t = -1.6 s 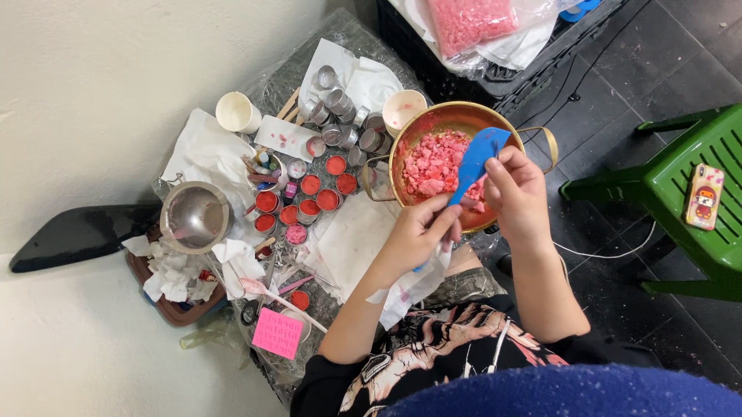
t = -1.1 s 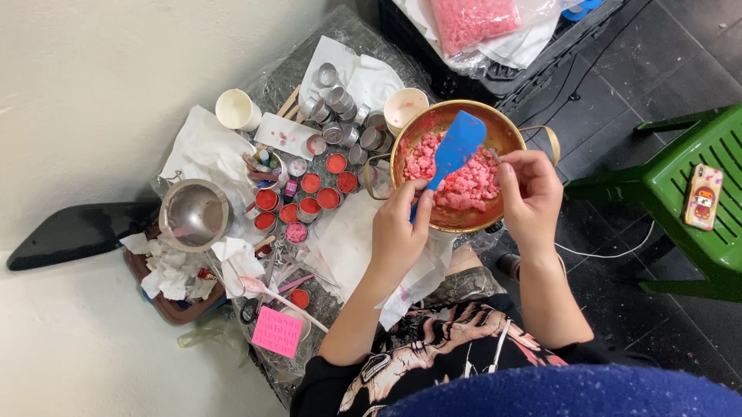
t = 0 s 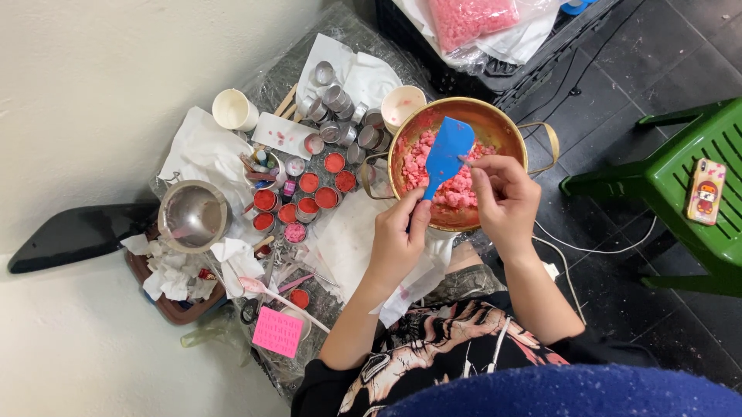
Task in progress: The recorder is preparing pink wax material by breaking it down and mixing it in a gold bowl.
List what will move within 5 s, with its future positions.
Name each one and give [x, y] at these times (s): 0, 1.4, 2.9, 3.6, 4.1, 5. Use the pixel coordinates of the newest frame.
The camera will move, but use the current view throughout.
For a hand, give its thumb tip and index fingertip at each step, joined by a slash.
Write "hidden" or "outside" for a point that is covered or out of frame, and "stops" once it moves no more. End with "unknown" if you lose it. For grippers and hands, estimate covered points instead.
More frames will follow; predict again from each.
small metal scraper blade: [465, 160] [478, 165] hidden [446, 184] [460, 165] [482, 154]
left hand: [428, 204]/[429, 190] [424, 201]/[423, 191] [415, 197]/[411, 187] [424, 201]/[422, 188] [425, 205]/[424, 188] [422, 215]/[419, 198]
right hand: [477, 170]/[477, 166] [490, 173]/[485, 165] [487, 176]/[475, 151] [458, 188]/[459, 181] [471, 173]/[474, 175] [486, 162]/[489, 157]

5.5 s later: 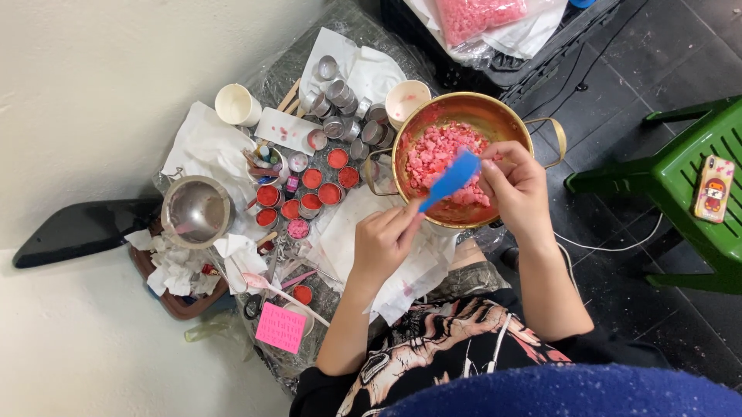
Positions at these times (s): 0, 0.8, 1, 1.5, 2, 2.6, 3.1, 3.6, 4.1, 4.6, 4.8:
blue silicone spatula: [431, 200] [411, 192] [413, 193] [419, 198] [411, 199] [306, 215] [255, 248] [311, 225] [454, 217] [549, 147] [541, 143]
small metal scraper blade: [479, 160] [486, 148] [483, 160] [469, 161] [490, 152] [388, 210] [328, 245] hidden hidden hidden hidden
left hand: [421, 215]/[420, 201] [406, 208]/[405, 192] [408, 206]/[407, 191] [414, 212]/[413, 198] [410, 213]/[406, 199] [311, 234]/[299, 215] [263, 267]/[248, 251] [319, 262]/[288, 228] [381, 241]/[395, 229] [408, 174]/[404, 170] [413, 149]/[410, 136]
right hand: [482, 162]/[481, 158] [499, 164]/[491, 145] [493, 169]/[488, 151] [481, 167]/[482, 159] [497, 163]/[496, 150] [453, 184]/[456, 168] [340, 266]/[332, 251] [338, 258]/[325, 256] [443, 219]/[438, 208] [544, 133]/[529, 137] [535, 130]/[521, 133]

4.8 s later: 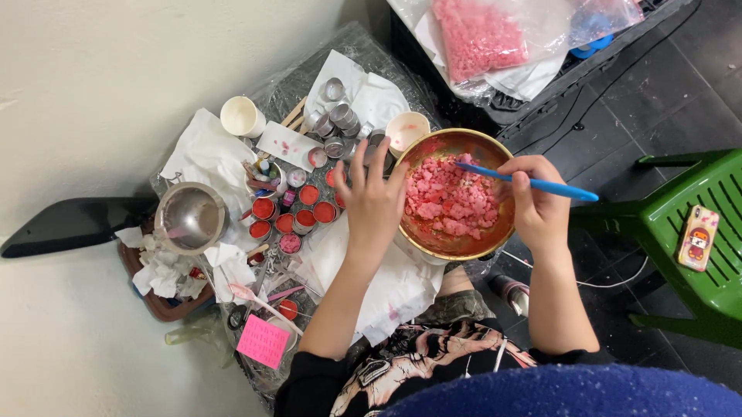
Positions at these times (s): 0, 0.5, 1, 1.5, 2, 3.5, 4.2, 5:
blue silicone spatula: [524, 182] [510, 181] [519, 150] [500, 122] [482, 121] [508, 146] [505, 147] [478, 152]
left hand: [405, 179]/[402, 166] [422, 186]/[420, 180] [365, 184]/[359, 161] [363, 184]/[366, 164] [364, 184]/[365, 164] [413, 148]/[418, 128] [415, 136]/[417, 125] [401, 142]/[406, 130]
right hand: [518, 170]/[506, 171] [504, 170]/[494, 171] [509, 142]/[503, 143] [490, 116]/[488, 116] [470, 119]/[467, 119] [492, 144]/[493, 141] [491, 145]/[492, 140] [465, 152]/[464, 146]

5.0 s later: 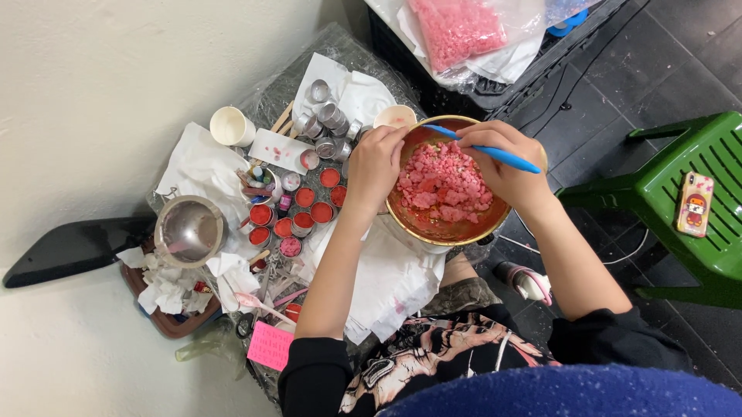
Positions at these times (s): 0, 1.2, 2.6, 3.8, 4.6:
blue silicone spatula: [479, 147] [481, 151] [504, 153] [516, 157] [533, 181]
left hand: [401, 141]/[405, 129] [402, 142]/[408, 130] [398, 188]/[383, 163] [394, 183]/[393, 159] [391, 186]/[389, 161]
right hand: [465, 148]/[464, 142] [468, 148]/[466, 145] [492, 151]/[490, 146] [506, 164]/[502, 154] [518, 178]/[516, 179]

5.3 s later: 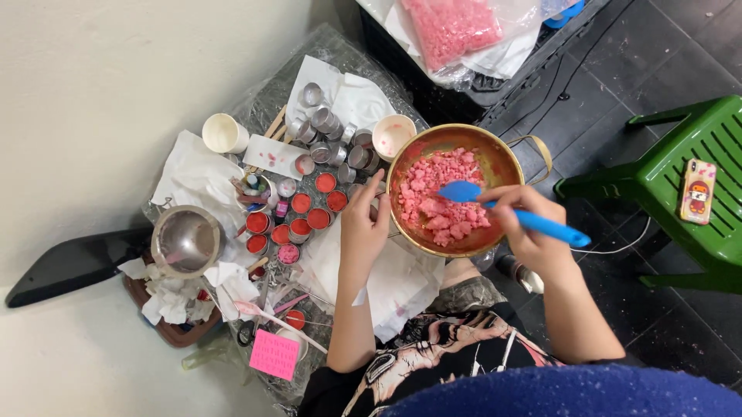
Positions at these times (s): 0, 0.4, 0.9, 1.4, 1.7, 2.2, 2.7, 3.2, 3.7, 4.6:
blue silicone spatula: [510, 212] [457, 196] [450, 190] [442, 180] [480, 180] [501, 134] [478, 143] [483, 162] [484, 167] [490, 161]
left hand: [385, 194]/[382, 170] [387, 201]/[383, 176] [388, 202]/[387, 177] [388, 200]/[386, 175] [388, 200]/[384, 176] [395, 204]/[388, 177] stops
right hand: [494, 209]/[494, 211] [451, 190]/[446, 192] [440, 183]/[432, 183] [425, 178]/[420, 178] [461, 172]/[455, 171] [486, 125]/[477, 129] [464, 139]/[457, 143] [467, 155]/[462, 156] [464, 158]/[464, 162] [470, 153]/[467, 156]

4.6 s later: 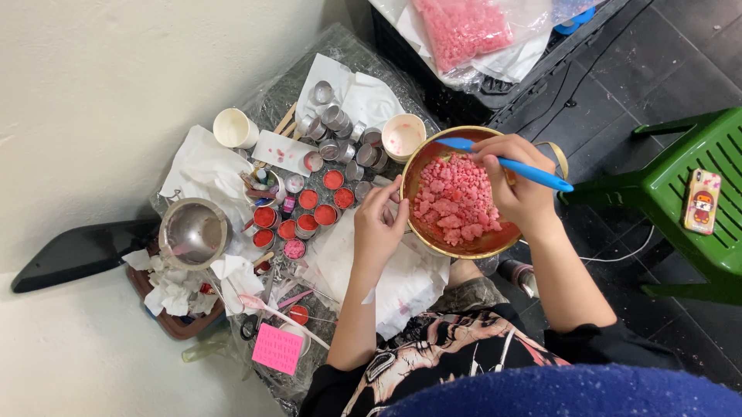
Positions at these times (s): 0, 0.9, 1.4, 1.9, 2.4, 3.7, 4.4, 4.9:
blue silicone spatula: [502, 162] [480, 203] [484, 162] [490, 176] stops
left hand: [406, 204]/[402, 178] [399, 189]/[384, 164] [399, 198]/[379, 167] [294, 294]/[295, 287] [316, 274]/[310, 281] [321, 281]/[317, 275] [413, 198]/[397, 168] [408, 198]/[401, 166]
right hand: [483, 154]/[479, 156] [484, 217]/[485, 192] [527, 153]/[547, 129] [453, 193]/[450, 185] [393, 230]/[384, 219] [390, 255]/[382, 239] [478, 133]/[480, 130] [467, 126]/[467, 124]

